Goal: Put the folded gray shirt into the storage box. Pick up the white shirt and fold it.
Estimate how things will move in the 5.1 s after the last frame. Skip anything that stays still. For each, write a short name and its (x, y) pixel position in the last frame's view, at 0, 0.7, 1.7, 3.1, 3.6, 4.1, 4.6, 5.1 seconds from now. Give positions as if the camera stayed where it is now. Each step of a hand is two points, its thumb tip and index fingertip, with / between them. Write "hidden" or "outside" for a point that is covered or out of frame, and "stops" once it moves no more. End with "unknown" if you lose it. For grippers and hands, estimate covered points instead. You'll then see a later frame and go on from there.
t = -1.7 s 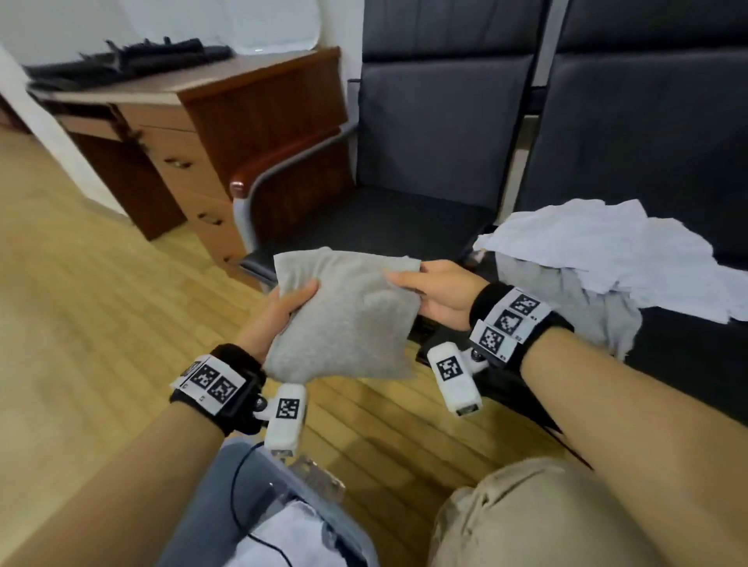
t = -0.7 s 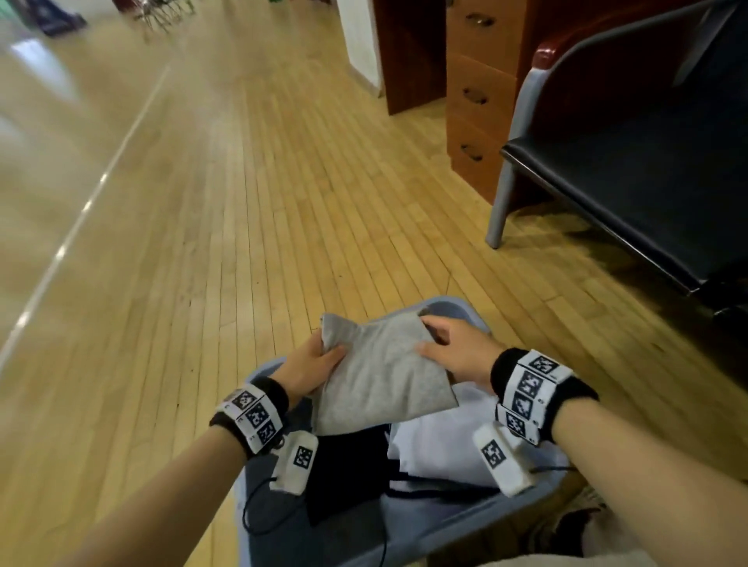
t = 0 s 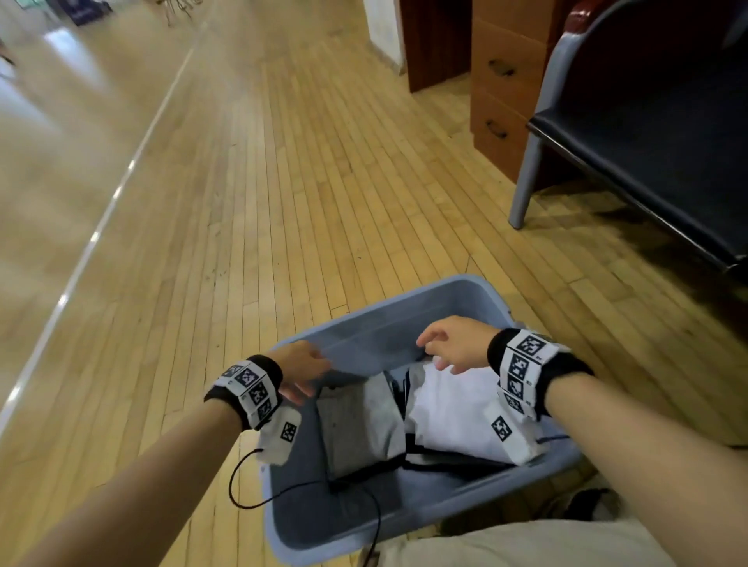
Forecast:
left hand: (329, 363)/(325, 370) (598, 268)/(594, 283) outside unknown
right hand: (429, 341)/(418, 345) (706, 216)/(673, 225) outside unknown

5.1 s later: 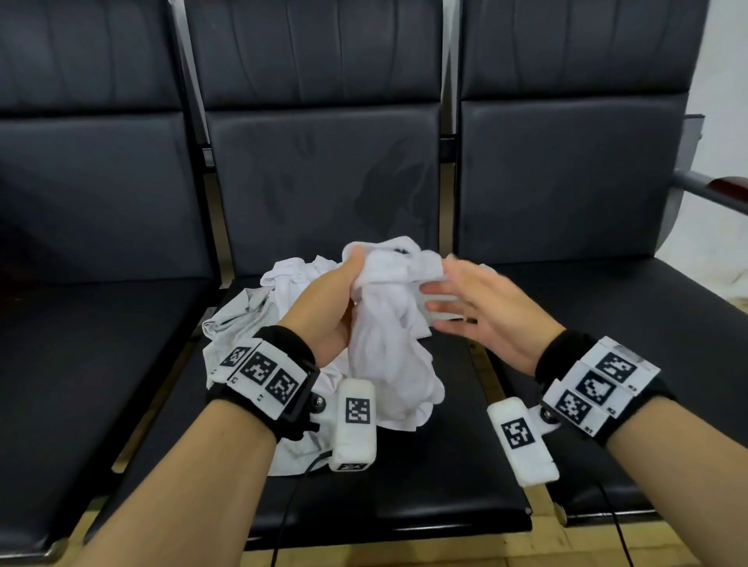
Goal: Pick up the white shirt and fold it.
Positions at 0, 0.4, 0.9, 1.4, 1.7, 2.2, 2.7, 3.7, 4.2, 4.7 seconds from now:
white sleeveless shirt: (392, 327) (408, 333) (391, 309) (441, 260) (448, 269) (403, 289) (396, 303) (406, 333) (423, 334) (416, 313)
left hand: (363, 248)/(393, 268) (324, 233)/(355, 258) (296, 164)/(342, 152) (433, 330)/(429, 319) (447, 307)/(437, 306) (332, 189)/(370, 184) (319, 234)/(313, 218) (272, 206)/(312, 221) (330, 243)/(377, 267) (289, 230)/(341, 226)
right hand: (444, 262)/(425, 272) (439, 272)/(434, 311) (406, 297)/(445, 328) (505, 155)/(464, 132) (514, 154)/(500, 123) (449, 270)/(407, 302) (513, 213)/(472, 219) (561, 212)/(477, 242) (533, 223)/(484, 279) (532, 229)/(483, 233)

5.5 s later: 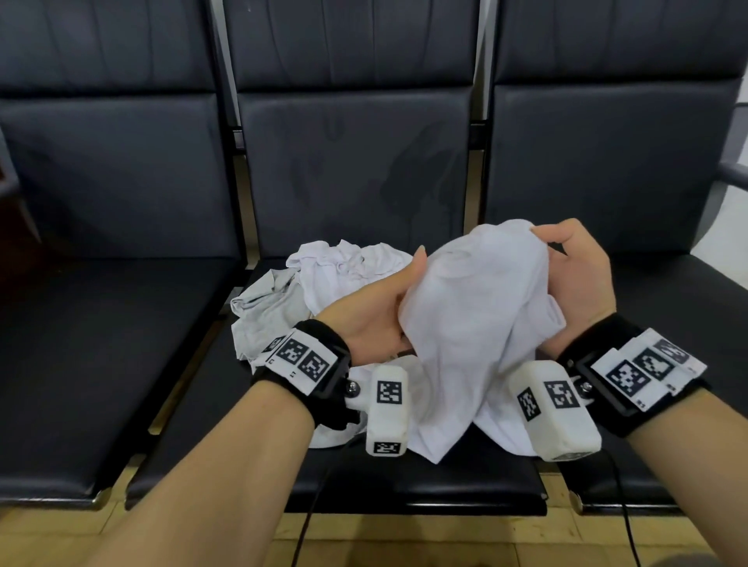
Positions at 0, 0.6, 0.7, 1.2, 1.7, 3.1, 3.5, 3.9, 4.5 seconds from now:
white sleeveless shirt: (479, 327) (454, 326) (452, 325) (447, 328) (439, 333) (443, 333) (451, 341) (459, 343) (472, 348)
left hand: (426, 259)/(457, 281) (384, 249)/(379, 240) (374, 240)/(374, 228) (380, 252)/(354, 228) (365, 261)/(376, 258) (372, 210)/(366, 242) (407, 211)/(390, 243) (451, 213)/(456, 248) (427, 206)/(468, 222)
right hand: (533, 230)/(555, 261) (534, 216)/(466, 239) (535, 219)/(467, 247) (516, 252)/(475, 236) (514, 228)/(480, 240) (518, 225)/(516, 220) (489, 232)/(484, 231) (467, 226)/(462, 228) (495, 222)/(479, 208)

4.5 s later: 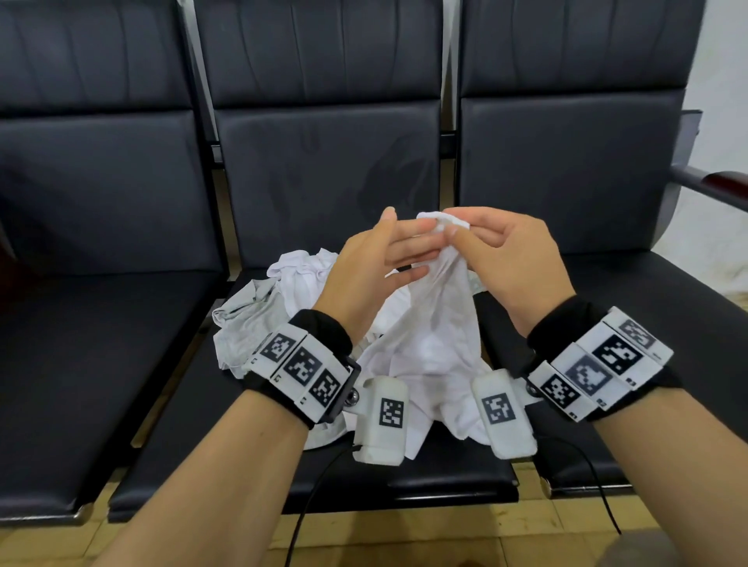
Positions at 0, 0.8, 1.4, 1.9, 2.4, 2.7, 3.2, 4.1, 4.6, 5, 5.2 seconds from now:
white sleeveless shirt: (438, 345) (434, 245) (424, 259) (419, 286) (402, 259) (426, 224) (395, 298) (435, 297) (452, 367) (418, 368) (428, 375)
left hand: (390, 215)/(430, 228) (408, 165)/(390, 218) (430, 294)/(421, 261) (343, 170)/(390, 183) (400, 135)/(400, 140) (343, 45)/(390, 74) (361, 105)/(394, 109) (279, 87)/(283, 50) (381, 258)/(396, 255) (353, 213)/(360, 175) (347, 201)/(361, 141)
right hand: (454, 228)/(439, 215) (582, 5)/(549, 1) outside (463, 228)/(453, 266) (474, 247)/(441, 271) (541, 188)/(511, 206) (454, 230)/(397, 236) (571, 132)/(540, 145) (526, 208)/(496, 196) (551, 191)/(519, 180) (582, 175)/(543, 173)

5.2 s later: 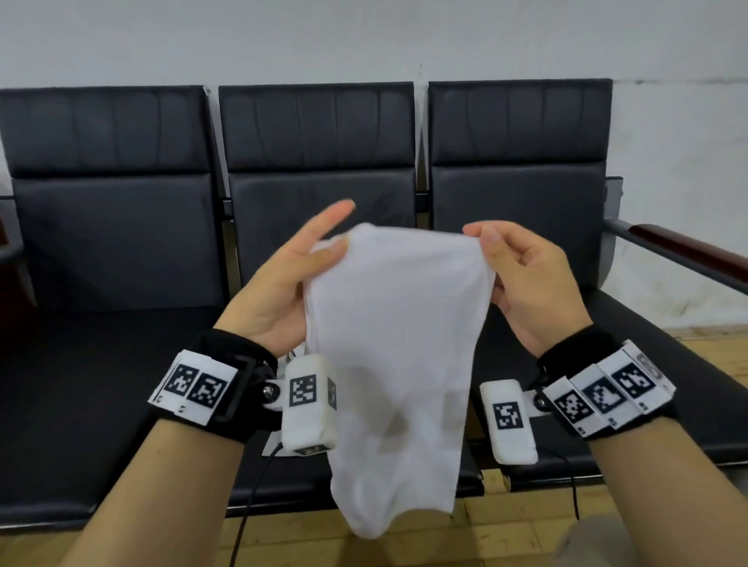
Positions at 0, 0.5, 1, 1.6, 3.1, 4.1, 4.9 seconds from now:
white sleeveless shirt: (397, 362) (398, 350) (409, 383) (442, 380) (382, 404) (383, 399) (373, 401)
left hand: (343, 246)/(352, 209) (347, 244)/(346, 199) (363, 267)/(370, 229) (382, 294)/(397, 273) (313, 303)/(306, 296) (319, 367)/(316, 378) (321, 349)/(316, 358)
right hand: (488, 231)/(466, 230) (493, 229)/(484, 213) (480, 253)/(473, 222) (483, 255)/(485, 212) (469, 302)/(456, 299) (447, 352)/(450, 365) (418, 342)/(416, 351)

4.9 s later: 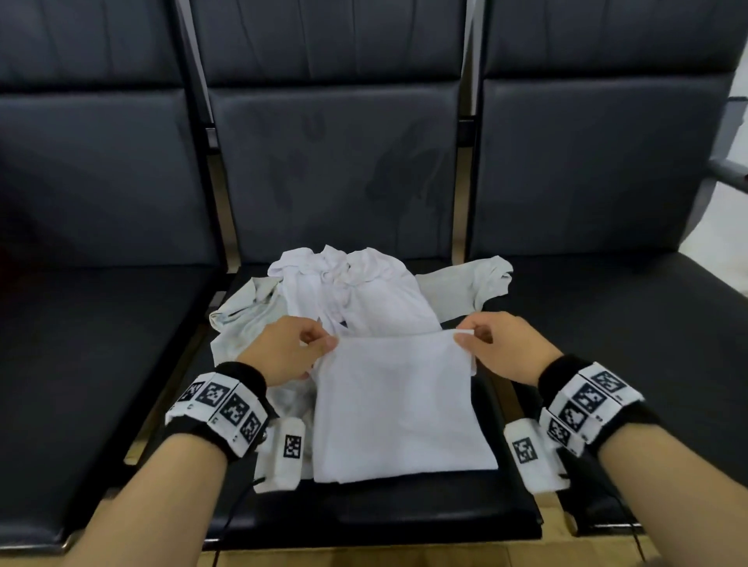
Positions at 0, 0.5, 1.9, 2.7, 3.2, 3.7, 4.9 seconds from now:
white sleeveless shirt: (400, 407) (396, 410) (450, 347) (457, 366) (458, 359) (454, 349) hidden
left hand: (333, 337)/(328, 348) (341, 350)/(327, 345) (366, 326)/(380, 360) (378, 314)/(390, 312) (388, 315)/(377, 307) (372, 310)/(343, 271) unknown
right hand: (460, 333)/(457, 343) (431, 340)/(454, 367) (474, 297)/(453, 302) (538, 310)/(521, 303) (537, 312)/(525, 305) (540, 300)/(542, 287) unknown

